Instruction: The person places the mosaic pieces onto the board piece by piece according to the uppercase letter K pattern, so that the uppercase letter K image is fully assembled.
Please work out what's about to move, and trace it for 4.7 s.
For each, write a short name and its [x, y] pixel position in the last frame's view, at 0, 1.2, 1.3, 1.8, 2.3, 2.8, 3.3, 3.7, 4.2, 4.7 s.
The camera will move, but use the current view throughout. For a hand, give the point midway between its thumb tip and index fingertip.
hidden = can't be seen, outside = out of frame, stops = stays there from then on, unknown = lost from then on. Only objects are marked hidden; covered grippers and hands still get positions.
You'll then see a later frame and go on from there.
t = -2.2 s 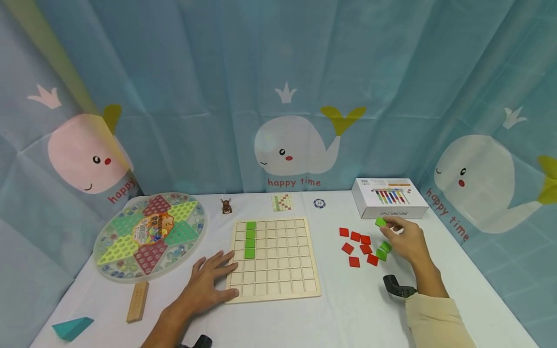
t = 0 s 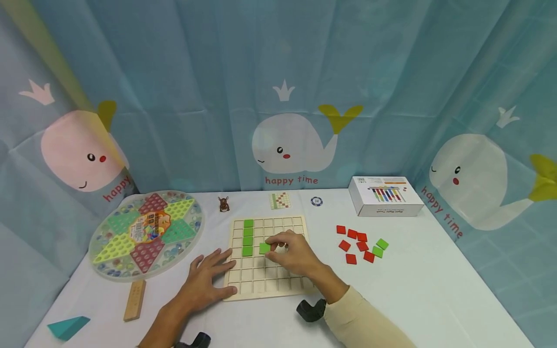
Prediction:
green square mosaic tile: [265, 248] [248, 261] stops
right hand: [259, 252] [241, 261] [243, 256] [270, 234] [318, 229] [357, 231] [376, 234] [381, 241] [380, 246] [387, 240]

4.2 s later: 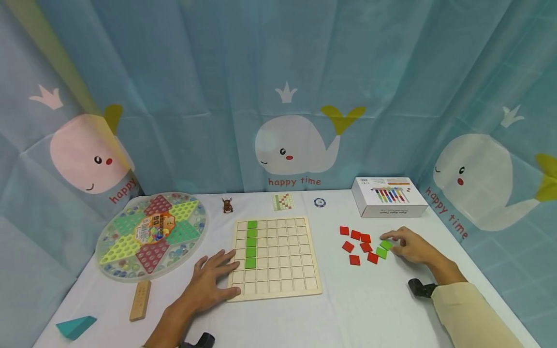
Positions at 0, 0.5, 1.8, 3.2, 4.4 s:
green square mosaic tile: [386, 245] [391, 237] [374, 231] [278, 252] [250, 274]
right hand: [384, 247] [390, 241] [373, 234] [274, 256] [245, 277]

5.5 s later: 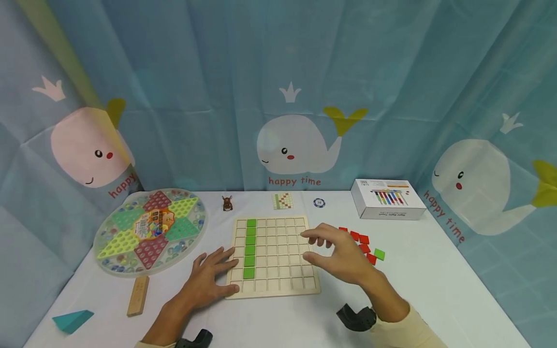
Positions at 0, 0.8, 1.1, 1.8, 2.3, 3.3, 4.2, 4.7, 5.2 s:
green square mosaic tile: [379, 254] [379, 254] [379, 254] [380, 254] [390, 246] [384, 229] [328, 244] [286, 260] [261, 274]
right hand: [296, 249] [368, 239] [377, 244] [380, 258] [390, 251] [383, 234] [325, 249] [282, 264] [258, 280]

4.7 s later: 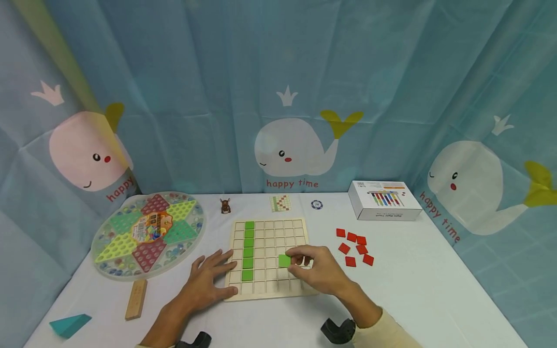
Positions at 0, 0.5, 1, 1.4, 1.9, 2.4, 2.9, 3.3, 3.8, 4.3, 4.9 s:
green square mosaic tile: [285, 261] [259, 275] [249, 287] stops
red square mosaic tile: [341, 233] [341, 233] [341, 233] [341, 233] [341, 233] [341, 233] [341, 233] [341, 233] [340, 232] [344, 221] [323, 213]
right hand: [281, 265] [257, 281] [245, 291] [241, 292] [259, 270] [310, 248] [344, 229] [344, 232] [339, 235] [342, 224] [320, 215]

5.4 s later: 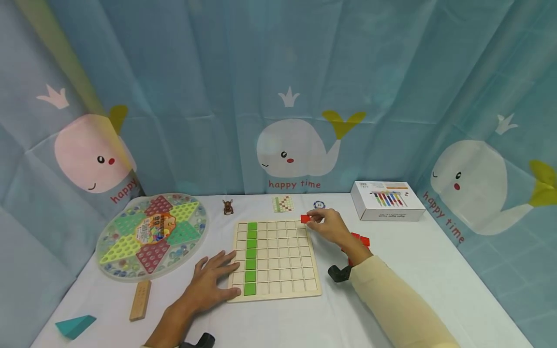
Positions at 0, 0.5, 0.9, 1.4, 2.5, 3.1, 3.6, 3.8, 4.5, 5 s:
red square mosaic tile: [305, 218] [297, 222] [292, 224] stops
red square mosaic tile: [347, 249] [347, 249] [347, 249] [347, 249] [347, 249] [347, 249] [347, 249] [347, 249] [349, 239] [353, 229]
right hand: [302, 220] [293, 224] [289, 225] [287, 225] [325, 212] [342, 232] [344, 246] [343, 248] [347, 243] [351, 232]

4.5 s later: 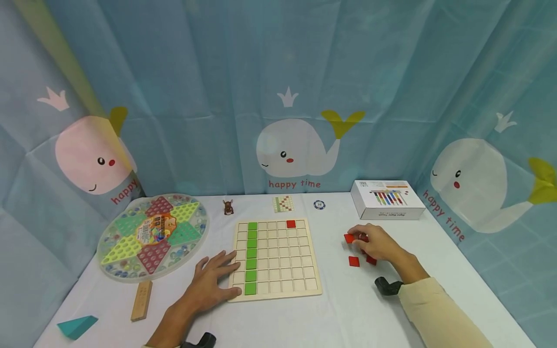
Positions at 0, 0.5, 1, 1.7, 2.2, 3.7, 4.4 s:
red square mosaic tile: [349, 238] [352, 228] [343, 224] [307, 222] [288, 225] [282, 233] [282, 233]
right hand: [347, 242] [351, 232] [341, 227] [302, 225] [284, 228] [283, 222] [328, 226]

